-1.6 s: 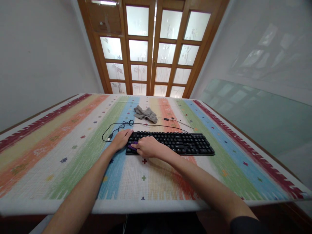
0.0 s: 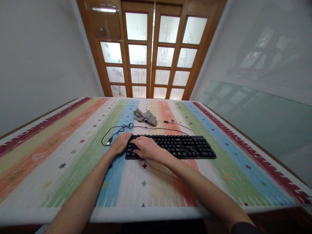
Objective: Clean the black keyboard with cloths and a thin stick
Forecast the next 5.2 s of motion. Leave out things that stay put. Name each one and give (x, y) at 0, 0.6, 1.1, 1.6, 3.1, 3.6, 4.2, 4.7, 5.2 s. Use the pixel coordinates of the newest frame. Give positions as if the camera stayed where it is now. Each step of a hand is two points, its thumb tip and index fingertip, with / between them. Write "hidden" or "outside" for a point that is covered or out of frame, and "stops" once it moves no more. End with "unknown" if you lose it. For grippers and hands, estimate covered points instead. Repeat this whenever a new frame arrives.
purple cloth: (134, 149) (134, 150) (134, 151) (137, 148) (137, 149) (141, 145) (143, 150) (145, 148) (146, 150)
right hand: (134, 150)/(132, 147) (130, 151)/(127, 151) (135, 149)/(133, 148) (141, 151)/(139, 152) (136, 150)/(137, 150) (142, 147)/(141, 145) (143, 152)/(142, 153) (146, 149)/(145, 149) (145, 151)/(145, 152)

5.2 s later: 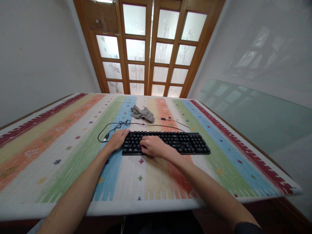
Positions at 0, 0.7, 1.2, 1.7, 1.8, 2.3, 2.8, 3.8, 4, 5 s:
purple cloth: (142, 147) (145, 147) (148, 146) (150, 146) (150, 146) (152, 145) (153, 147) (150, 147) (154, 145) (162, 147)
right hand: (141, 147)/(142, 148) (146, 147)/(146, 147) (150, 145)/(150, 145) (152, 149)/(152, 149) (152, 149)/(152, 150) (156, 147)/(155, 148) (159, 151)/(158, 153) (157, 152)/(153, 150) (160, 150)/(156, 147) (167, 152)/(162, 149)

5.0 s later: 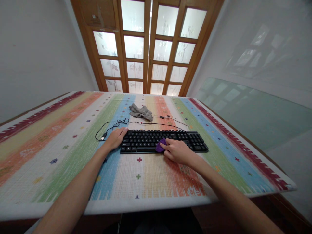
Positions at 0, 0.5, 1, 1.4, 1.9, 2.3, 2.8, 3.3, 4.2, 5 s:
purple cloth: (161, 146) (163, 146) (165, 148) (169, 149) (173, 148) (177, 150) (180, 150) (120, 150) (128, 150) (134, 151)
right hand: (165, 150)/(161, 147) (168, 149)/(162, 144) (170, 151)/(166, 148) (173, 152)/(167, 147) (177, 150)/(171, 145) (180, 151)/(176, 147) (181, 147)/(176, 145) (127, 153)/(126, 151) (134, 155)/(134, 157) (140, 157)/(137, 151)

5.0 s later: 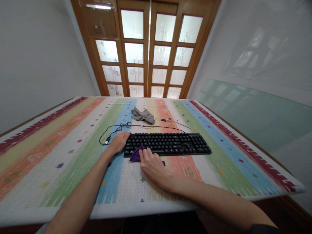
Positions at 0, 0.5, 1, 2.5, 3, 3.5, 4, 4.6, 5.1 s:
purple cloth: (137, 155) (143, 155) (141, 154) (166, 152) (167, 153) (170, 154) (173, 154) stops
right hand: (144, 160)/(140, 155) (150, 160)/(147, 157) (145, 155)/(145, 156) (168, 153)/(169, 156) (170, 153)/(169, 155) (171, 154)/(169, 155) (174, 153)/(175, 157) (176, 154)/(174, 156) (177, 153)/(176, 154)

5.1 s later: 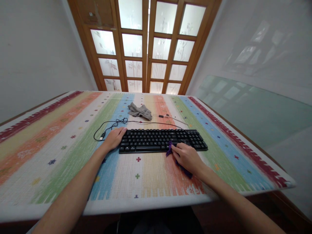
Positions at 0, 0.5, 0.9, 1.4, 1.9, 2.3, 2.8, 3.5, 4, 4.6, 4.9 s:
purple cloth: (171, 151) (174, 152) (176, 153) (181, 157) (189, 160) (195, 144) (184, 135) (186, 137) (183, 137) (188, 138) (187, 138)
left hand: (126, 129)/(126, 134) (126, 129)/(126, 134) (126, 129)/(127, 134) (126, 129)/(127, 135) (126, 129)/(126, 133) (141, 129)/(139, 128) (174, 145)/(169, 131) stops
right hand: (173, 150)/(172, 151) (176, 151)/(175, 154) (177, 149)/(176, 152) (181, 151)/(179, 154) (188, 147)/(188, 151) (196, 142)/(192, 142) (186, 133)/(183, 133) (174, 130)/(173, 130) (173, 129)/(174, 130) (178, 129)/(177, 130) (178, 130)/(176, 130)

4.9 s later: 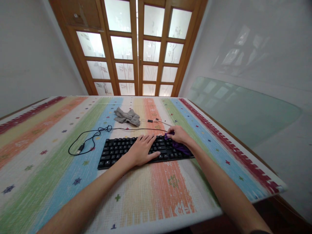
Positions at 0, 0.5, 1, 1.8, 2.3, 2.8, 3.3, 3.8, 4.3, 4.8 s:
right hand: (168, 136)/(166, 136) (167, 134)/(166, 135) (172, 130)/(170, 132) (172, 133)/(170, 134) (176, 135)/(176, 135) (173, 138)/(174, 138) (174, 139)/(175, 138) (172, 137)/(174, 137) (169, 139)/(171, 137) (169, 138)/(172, 138)

